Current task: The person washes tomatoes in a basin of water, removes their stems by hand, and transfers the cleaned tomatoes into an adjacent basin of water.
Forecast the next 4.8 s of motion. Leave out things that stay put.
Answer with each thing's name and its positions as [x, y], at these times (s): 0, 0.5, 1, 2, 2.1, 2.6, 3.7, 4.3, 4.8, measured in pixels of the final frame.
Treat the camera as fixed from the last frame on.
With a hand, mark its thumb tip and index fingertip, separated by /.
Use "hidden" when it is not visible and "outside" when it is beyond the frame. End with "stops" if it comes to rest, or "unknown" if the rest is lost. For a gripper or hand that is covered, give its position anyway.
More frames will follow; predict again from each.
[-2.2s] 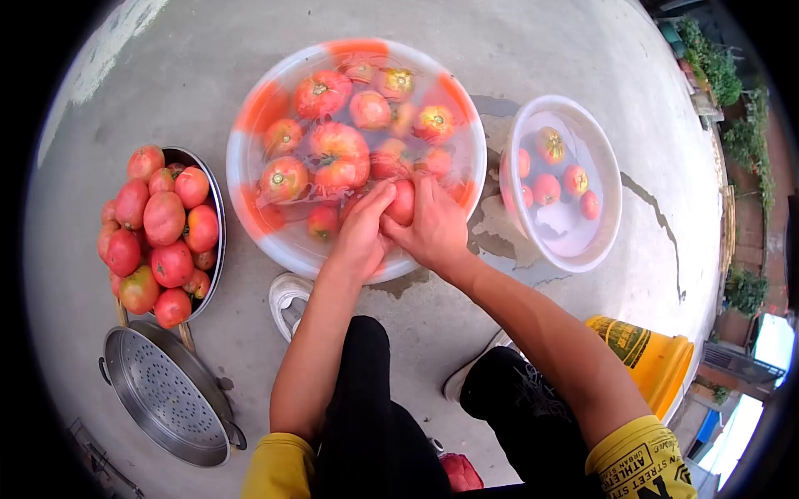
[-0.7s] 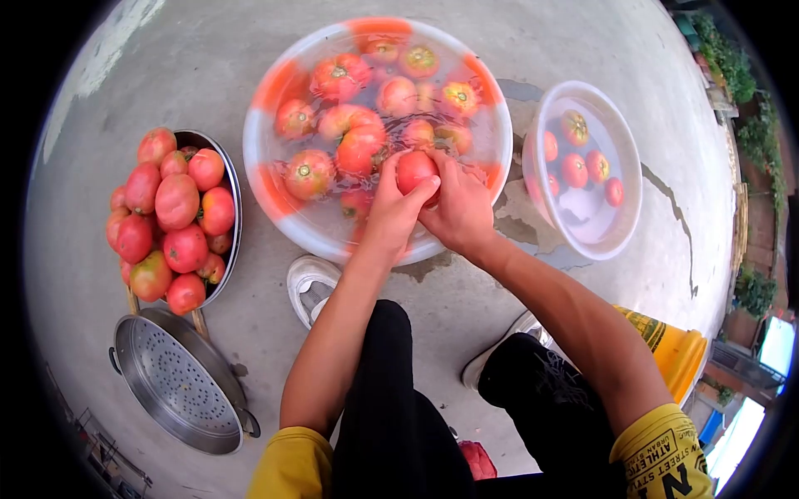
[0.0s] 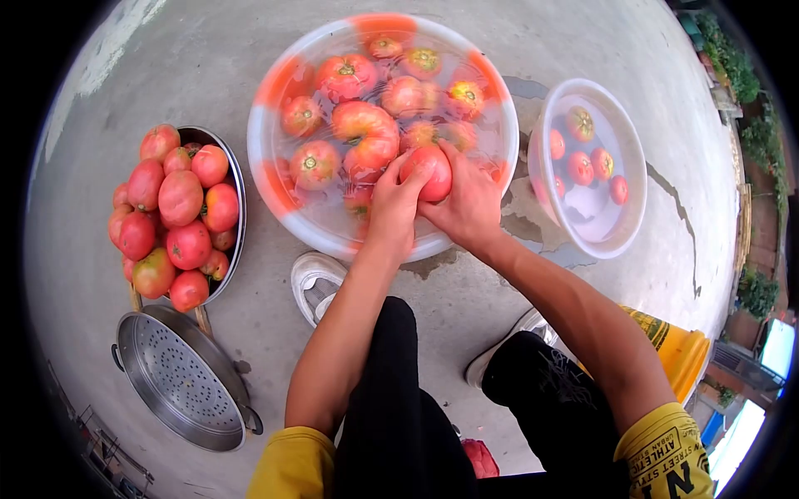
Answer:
medium red-orange tomato: [426, 172] [425, 179] [425, 180] [420, 178] [423, 180] [415, 179] [423, 176] [410, 166] [434, 173]
left hand: [425, 161]/[421, 148] [400, 157]/[416, 143] [416, 160]/[421, 149] [391, 155]/[408, 151] [407, 150]/[421, 150] [402, 152]/[417, 153] [396, 146]/[423, 151] [375, 151]/[405, 156] [400, 146]/[417, 148]
right hand: [414, 199]/[442, 143] [409, 208]/[440, 151] [411, 209]/[435, 150] [413, 204]/[427, 154] [418, 201]/[428, 154] [413, 206]/[429, 155] [414, 194]/[439, 150] [419, 194]/[437, 153] [428, 200]/[440, 141]

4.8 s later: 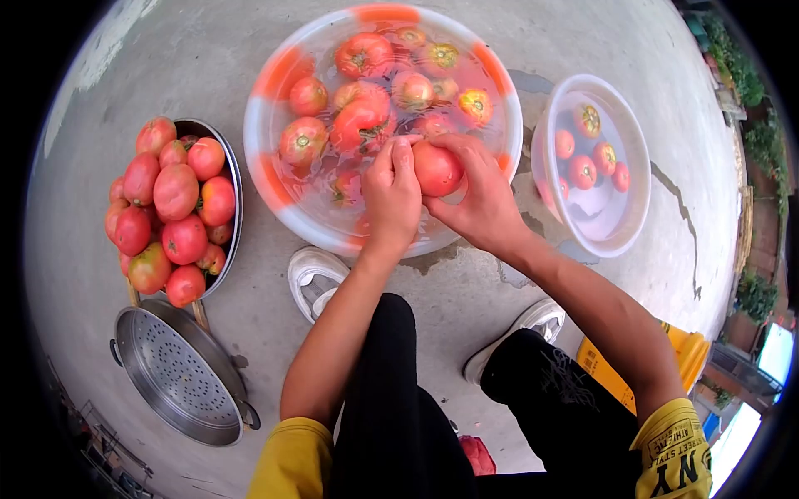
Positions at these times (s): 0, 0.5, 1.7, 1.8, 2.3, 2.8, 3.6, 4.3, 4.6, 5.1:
medium red-orange tomato: [436, 167] [598, 155] [571, 153] stops
small red tomato with green stem: [346, 187] hidden [425, 176] [426, 172] [426, 172] [422, 170] [420, 173] [424, 171] [421, 172] [416, 173]
left hand: [400, 138]/[419, 140] [371, 175]/[348, 167] [415, 153]/[431, 154] [413, 154]/[435, 156] [416, 153]/[435, 151] [412, 154]/[432, 155] [398, 154]/[423, 160] [404, 149]/[426, 149] [407, 149]/[421, 146] [399, 153]/[413, 149]
right hand: [428, 195]/[442, 134] [585, 154]/[608, 144] [417, 195]/[434, 153] [419, 195]/[439, 156] [419, 192]/[443, 163] [419, 187]/[441, 162] [416, 192]/[433, 145] [419, 200]/[441, 164] [413, 190]/[429, 144] [417, 192]/[426, 153]

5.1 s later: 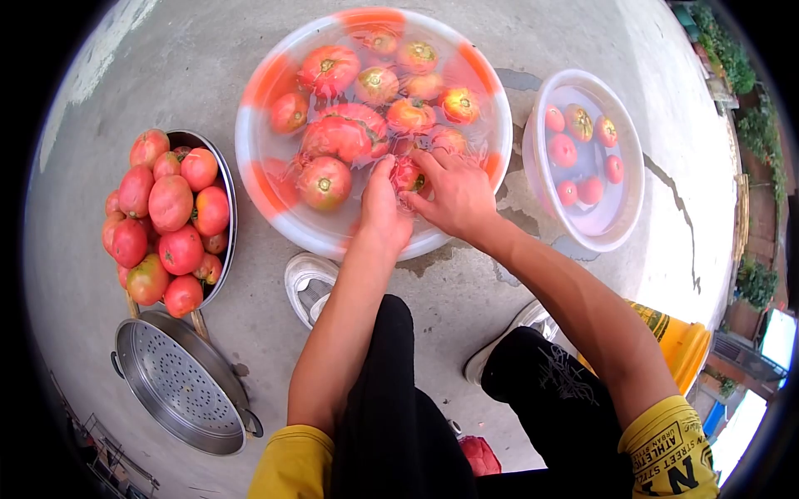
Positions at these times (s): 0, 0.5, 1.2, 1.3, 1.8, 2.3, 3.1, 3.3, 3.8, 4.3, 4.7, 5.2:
left hand: [389, 156]/[404, 152] [395, 164]/[408, 156] [400, 162]/[406, 156] [402, 164]/[409, 158] [402, 169]/[411, 164] [404, 189]/[404, 172] [404, 187]/[403, 161] stops
right hand: [408, 194]/[415, 155] [408, 188]/[423, 153] [409, 188]/[418, 157] [409, 189]/[418, 160] [423, 199]/[422, 157] [435, 202]/[419, 168] stops

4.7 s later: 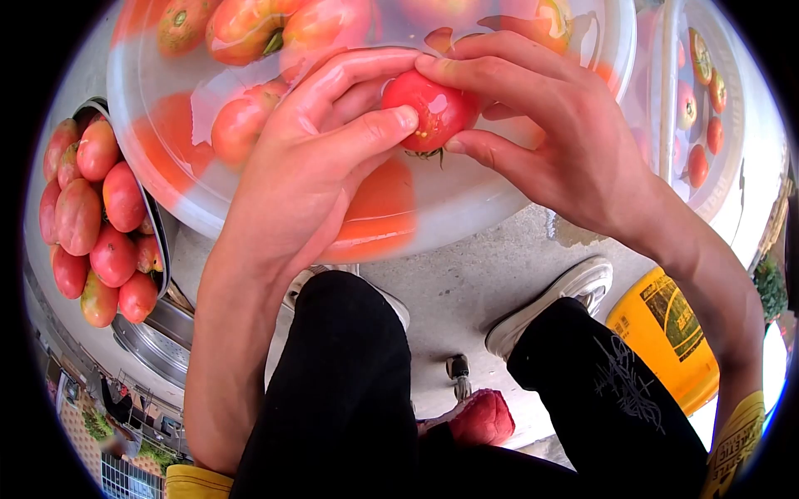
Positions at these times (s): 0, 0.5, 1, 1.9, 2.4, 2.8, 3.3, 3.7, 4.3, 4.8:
small red tomato with green stem: [429, 110] [427, 108] [431, 103] [429, 106] [425, 107] [425, 107] [417, 105] [424, 123] [429, 119] [459, 119]
left hand: [407, 108]/[416, 55] [400, 103]/[413, 57] [391, 91]/[402, 54] [398, 91]/[405, 60] [399, 93]/[406, 62] [391, 89]/[398, 60] [378, 89]/[406, 61] [371, 91]/[398, 64] [360, 81]/[392, 64] [364, 74]/[391, 71]
right hand: [469, 144]/[421, 65] [468, 137]/[423, 58] [465, 123]/[423, 46] [464, 126]/[420, 52] [465, 129]/[424, 60] [456, 126]/[430, 65] [454, 121]/[433, 68] [450, 118]/[448, 72] [449, 127]/[437, 59] [446, 122]/[456, 64]

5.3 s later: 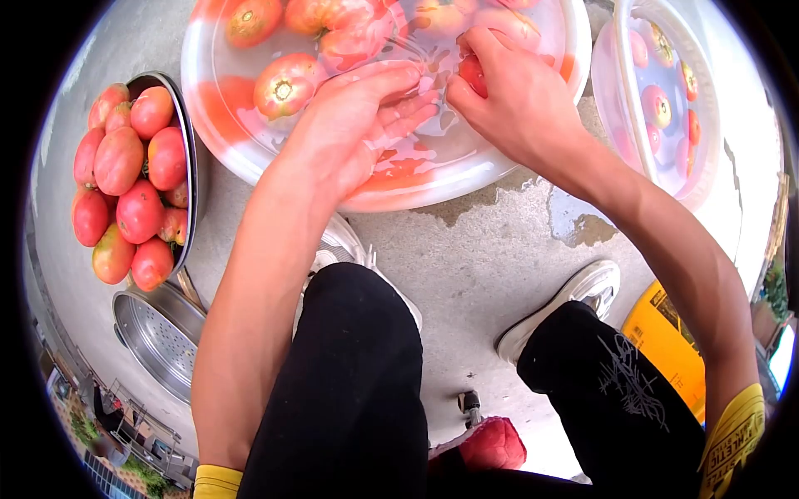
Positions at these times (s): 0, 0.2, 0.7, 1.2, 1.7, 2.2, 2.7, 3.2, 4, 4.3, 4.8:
small red tomato with green stem: [474, 75] [481, 66] [493, 64] [500, 62] [507, 58] [642, 67] [685, 135] [673, 130] stops
left hand: [408, 68]/[420, 69] [406, 71]/[421, 69] [417, 80]/[426, 65] [398, 64]/[432, 49] [363, 41]/[432, 44] outside/[467, 26] outside/[460, 13] outside/[489, 8] outside outside [354, 1]/[455, 6]
right hand: [459, 76]/[474, 56] [461, 62]/[477, 52] [484, 38]/[486, 40] [491, 33]/[487, 45] [496, 24]/[488, 41] [629, 22]/[589, 25] [674, 128]/[675, 122] [593, 111]/[593, 80] [471, 128]/[465, 98] [483, 133]/[481, 107] [490, 142]/[479, 119]

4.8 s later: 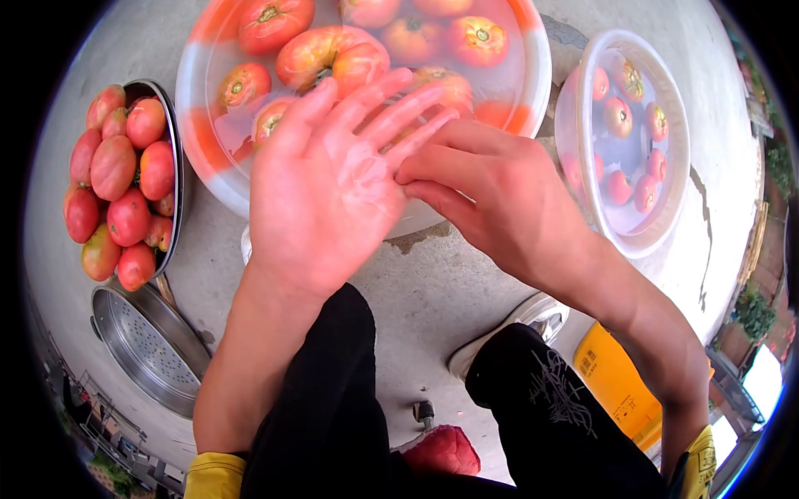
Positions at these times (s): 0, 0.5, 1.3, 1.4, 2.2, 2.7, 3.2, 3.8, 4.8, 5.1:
left hand: [322, 76]/[412, 72] [320, 77]/[401, 78] [328, 95]/[396, 92] [337, 103]/[400, 99] [391, 172]/[386, 150] [379, 163]/[379, 146] [385, 164]/[386, 140] [367, 161]/[362, 158] [397, 136]/[389, 140] [413, 140]/[405, 118]
right hand: [426, 199]/[418, 180] [419, 194]/[412, 176] [407, 199]/[398, 182] [405, 191]/[395, 177] [414, 156]/[409, 156] [413, 160]/[394, 146] [425, 163]/[401, 162] [385, 162]/[370, 173] [435, 108]/[438, 71] [425, 101]/[440, 77]

